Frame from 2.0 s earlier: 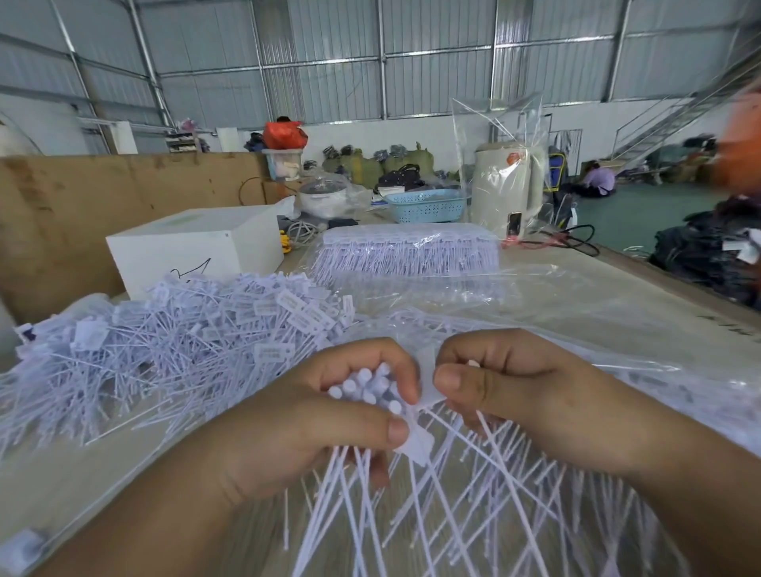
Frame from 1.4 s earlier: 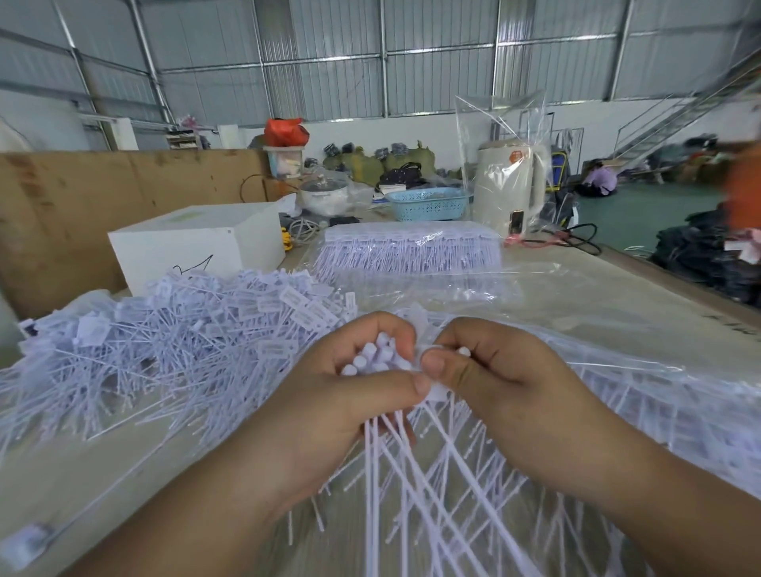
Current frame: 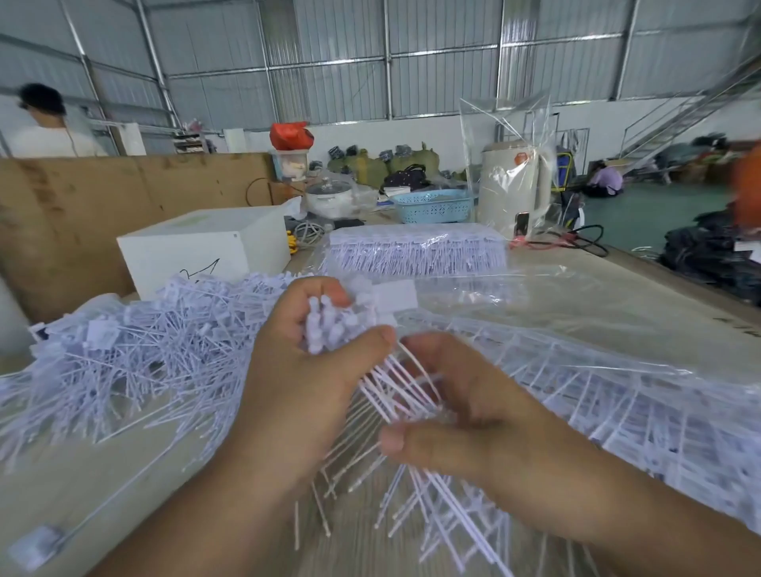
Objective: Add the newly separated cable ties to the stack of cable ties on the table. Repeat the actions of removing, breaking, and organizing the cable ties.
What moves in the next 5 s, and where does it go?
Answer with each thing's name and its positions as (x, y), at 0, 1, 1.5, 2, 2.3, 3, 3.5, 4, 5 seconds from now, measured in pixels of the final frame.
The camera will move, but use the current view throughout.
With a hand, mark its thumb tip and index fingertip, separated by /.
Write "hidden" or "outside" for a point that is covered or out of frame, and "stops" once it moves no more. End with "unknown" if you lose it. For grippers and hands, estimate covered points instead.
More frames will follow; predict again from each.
bundle of separated white cable ties: (369, 357) (284, 317) (295, 320) hidden hidden hidden hidden hidden hidden
strip of white tagged cable ties: hidden hidden hidden hidden hidden (433, 377) (438, 377) (436, 375) (430, 338)
left hand: (395, 339)/(363, 305) (304, 321)/(287, 337) (334, 340)/(278, 291) (358, 354)/(316, 283) (384, 355)/(345, 280) (387, 375)/(352, 300) (381, 377)/(354, 303) (377, 369)/(366, 317) (379, 314)/(376, 355)
right hand: (380, 449)/(375, 349) (345, 518)/(354, 502) (410, 407)/(424, 416) (434, 399)/(444, 388) (427, 396)/(444, 363) (449, 373)/(462, 383) (452, 374)/(456, 383) (443, 385)/(463, 367) (433, 377)/(454, 369)

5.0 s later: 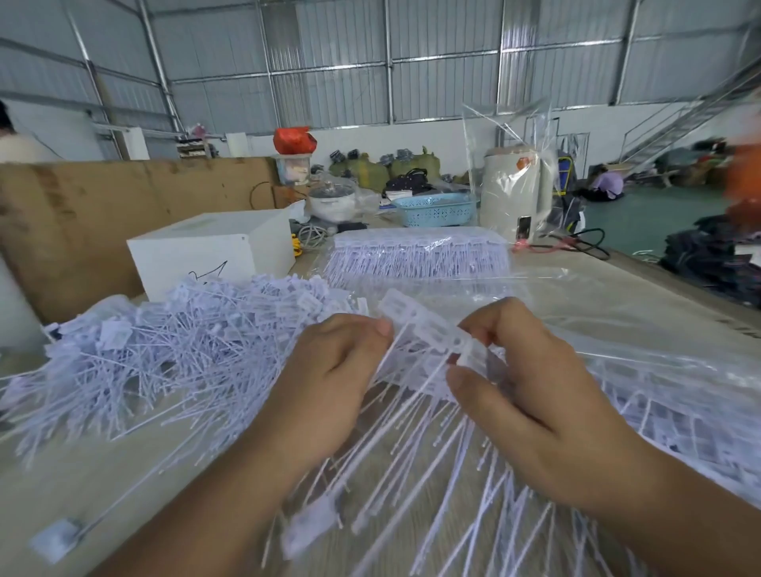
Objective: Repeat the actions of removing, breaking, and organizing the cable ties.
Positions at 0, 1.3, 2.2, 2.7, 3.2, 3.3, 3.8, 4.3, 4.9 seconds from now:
strip of white tagged cable ties: (440, 337) (408, 382) (418, 346) (405, 346) (409, 331) (414, 344) (429, 375) (390, 343) (417, 354)
left hand: (391, 313)/(385, 355) (277, 398)/(255, 389) (298, 393)/(274, 370) (307, 350)/(307, 307) (356, 301)/(346, 342) (367, 313)/(367, 348) (420, 325)/(425, 354) (323, 280)/(335, 299) (403, 327)/(391, 310)
right hand: (444, 374)/(464, 367) (427, 409)/(420, 378) (438, 374)/(441, 372) (434, 377)/(433, 375) (439, 371)/(430, 353) (434, 377)/(425, 354) (424, 389)/(408, 369) (437, 394)/(468, 405) (447, 363)/(503, 409)

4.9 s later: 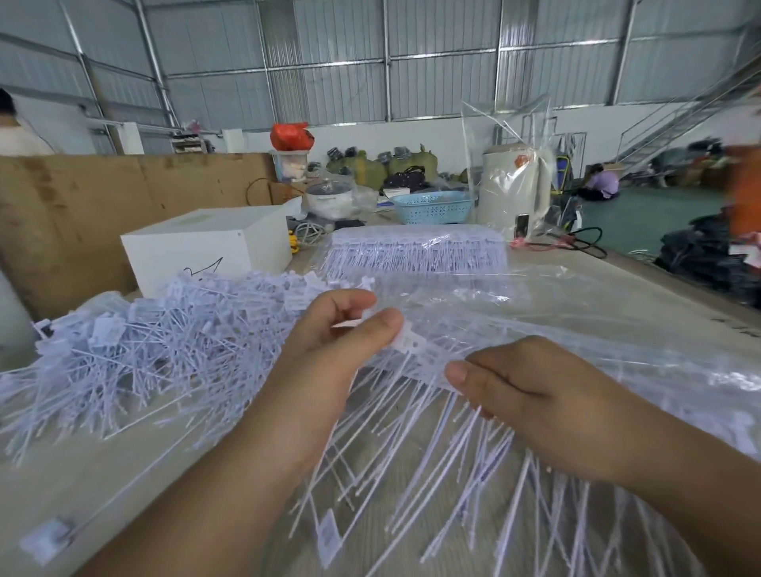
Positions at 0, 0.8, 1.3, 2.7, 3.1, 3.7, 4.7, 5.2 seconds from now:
strip of white tagged cable ties: (416, 351) (384, 356) (416, 348) (270, 276) (400, 332) (455, 307) (424, 305) (445, 325)
left hand: (403, 323)/(390, 306) (275, 259)/(266, 284) (410, 341)/(392, 306) (275, 228)/(239, 228) (465, 364)/(408, 284) (417, 302)/(387, 224) (370, 313)/(332, 344) (389, 325)/(350, 336)
right hand: (447, 359)/(503, 406) (446, 431)/(469, 424) (430, 398)/(457, 412) (412, 425)/(433, 446) unknown

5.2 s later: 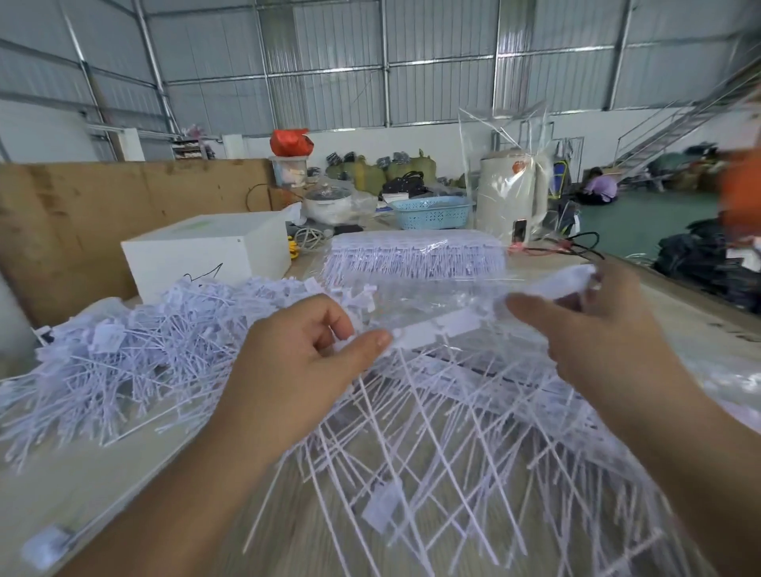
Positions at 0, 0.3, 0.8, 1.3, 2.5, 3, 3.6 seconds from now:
strip of white tagged cable ties: (442, 331) (428, 377) (426, 352) (432, 365) (419, 382) (426, 369) (433, 411)
left hand: (387, 331)/(349, 342) (434, 367)/(406, 365) (401, 359)/(378, 341) (429, 393)/(429, 341) (430, 416)/(393, 413) (460, 372)/(383, 402) (455, 458)/(490, 401)
right hand: (503, 289)/(557, 274) (423, 387)/(443, 279) (451, 346)/(464, 354) (447, 356)/(459, 372) (428, 375)/(433, 399) (481, 307)/(494, 341) (422, 390)/(416, 380)

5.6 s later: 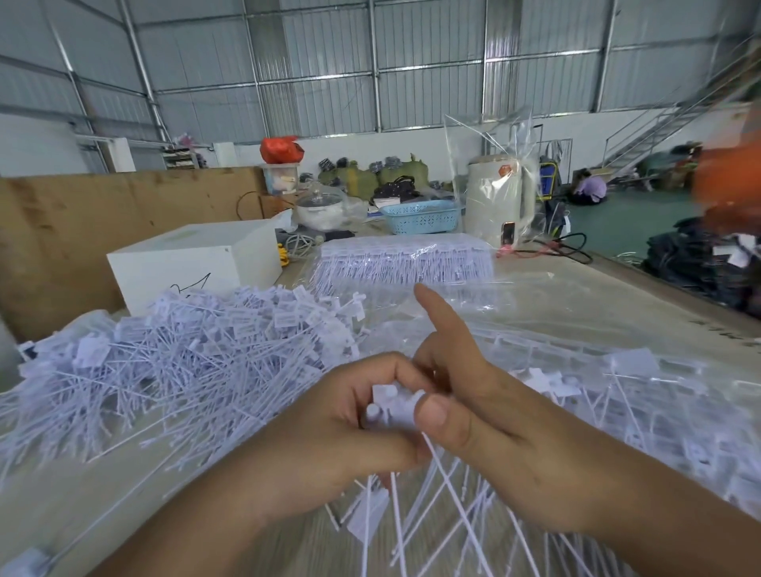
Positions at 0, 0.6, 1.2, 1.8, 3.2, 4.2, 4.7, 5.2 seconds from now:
strip of white tagged cable ties: (402, 419) (395, 438) (387, 395) (395, 409) (397, 379) (387, 402) (388, 404) (378, 420)
left hand: (415, 447)/(438, 411) (423, 486)/(391, 465) (419, 377)/(372, 407) (413, 378)/(430, 384) (414, 375)/(416, 342) (437, 411)/(395, 414) (427, 410)/(451, 375) (407, 437)/(414, 419)
right hand: (431, 400)/(416, 277) (418, 427)/(481, 423) (423, 348)/(480, 386) (406, 387)/(445, 418) (423, 370)/(463, 405) (413, 366)/(448, 395) (408, 398)/(394, 378) (413, 400)/(426, 423)

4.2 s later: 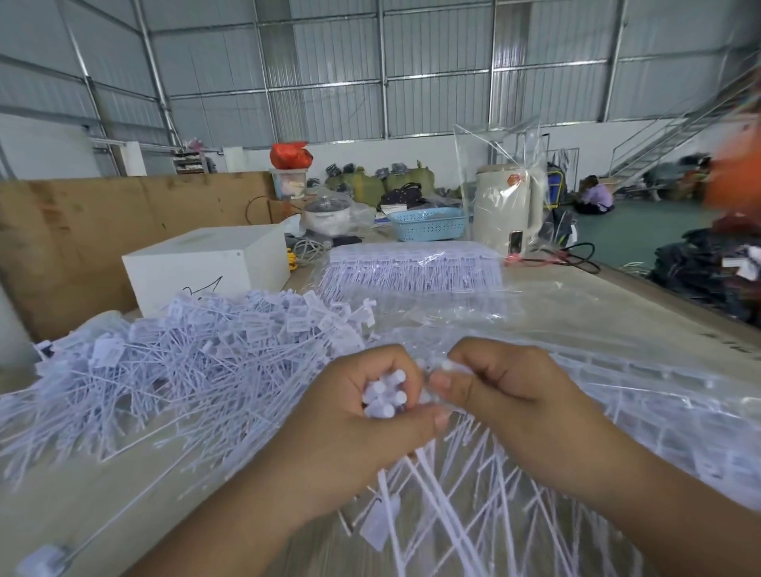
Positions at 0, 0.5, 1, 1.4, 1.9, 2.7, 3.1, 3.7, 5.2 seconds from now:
strip of white tagged cable ties: (404, 410) (406, 413) (396, 428) (404, 403) (397, 435) (398, 397) (400, 424) (407, 431) (393, 446)
left hand: (455, 421)/(414, 423) (447, 420)/(469, 386) (425, 446)/(432, 428) (435, 381)/(419, 383) (438, 455)/(480, 410) (442, 383)/(427, 362) (439, 450)/(467, 397) (416, 461)/(439, 425) (407, 489)/(438, 442)
right hand: (430, 376)/(463, 404) (426, 407)/(411, 386) (431, 409)/(441, 432) (454, 336)/(501, 379) (427, 411)/(406, 356) (444, 350)/(476, 382) (422, 451)/(412, 328) (427, 436)/(427, 400) (418, 456)/(406, 384)

